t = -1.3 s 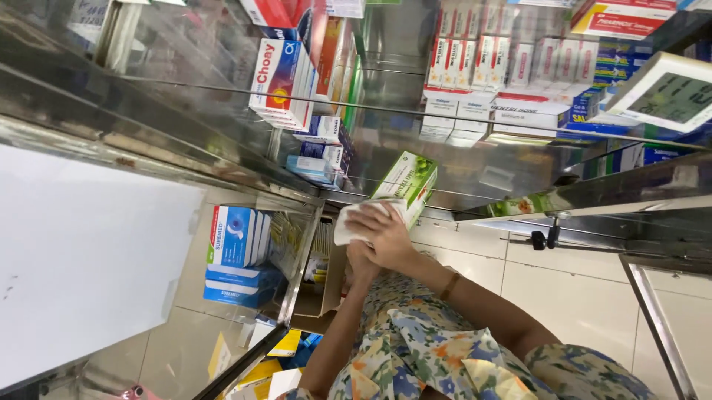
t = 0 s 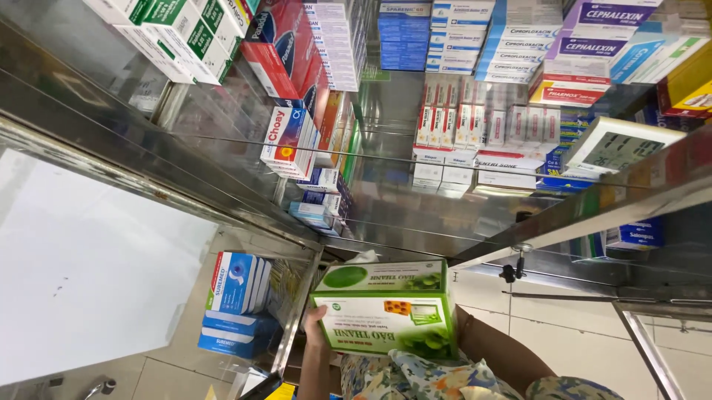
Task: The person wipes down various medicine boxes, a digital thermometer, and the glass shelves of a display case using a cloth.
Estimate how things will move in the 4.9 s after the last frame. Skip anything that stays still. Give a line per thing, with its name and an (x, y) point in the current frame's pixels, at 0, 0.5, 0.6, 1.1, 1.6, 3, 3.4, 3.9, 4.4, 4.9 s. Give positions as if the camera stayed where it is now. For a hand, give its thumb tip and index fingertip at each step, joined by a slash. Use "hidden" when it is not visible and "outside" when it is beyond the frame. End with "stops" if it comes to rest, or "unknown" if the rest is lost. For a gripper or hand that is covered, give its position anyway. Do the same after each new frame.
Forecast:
green and white Bao Thanh medicine box: (384, 309) (366, 299) (368, 299) (357, 270) (270, 302) outside outside stops
white wiping cloth: (363, 257) (423, 244) (439, 252) (380, 339) (421, 268) (490, 279) (676, 269) (688, 240) outside (588, 255)
white digital thermometer: (623, 148) (623, 148) (623, 148) (623, 148) (623, 148) (623, 148) (623, 148) (623, 148) (613, 146) (515, 132)
left hand: (324, 307)/(332, 293) (304, 316)/(327, 295) (314, 320)/(335, 298) (322, 332)/(348, 299) (197, 392)/(205, 342) outside (291, 122)/(284, 111) (498, 164)/(498, 144) (591, 139)/(585, 122) (485, 129)/(481, 115)
right hand: (407, 249)/(389, 255) (436, 261)/(418, 246) (447, 268)/(436, 238) (372, 356)/(363, 344) (452, 284)/(430, 255) (520, 282)/(500, 264) outside/(700, 270) (657, 231)/(686, 205) outside (582, 273)/(572, 240)

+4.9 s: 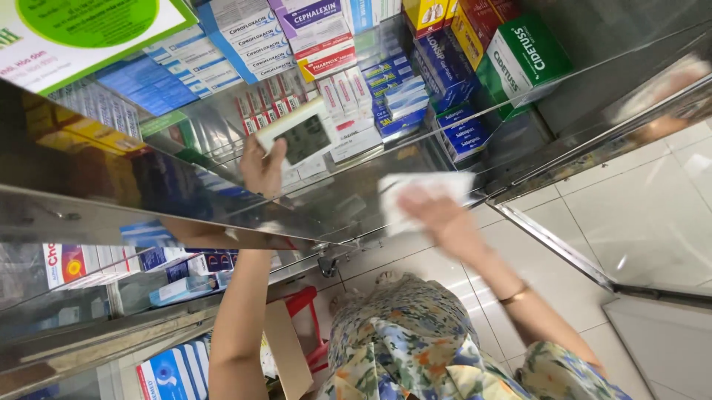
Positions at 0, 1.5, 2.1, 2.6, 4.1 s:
white wiping cloth: (423, 200) (274, 167) (392, 180) (456, 139) (198, 195)
white digital thermometer: (298, 136) (212, 288) (59, 396) outside (34, 231)
left hand: (280, 143)/(271, 131) (186, 327)/(187, 314) outside outside outside/(186, 399)
right hand: (431, 216)/(401, 198) (259, 200)/(236, 188) (396, 215)/(372, 216) (448, 165)/(425, 152) (184, 225)/(193, 227)

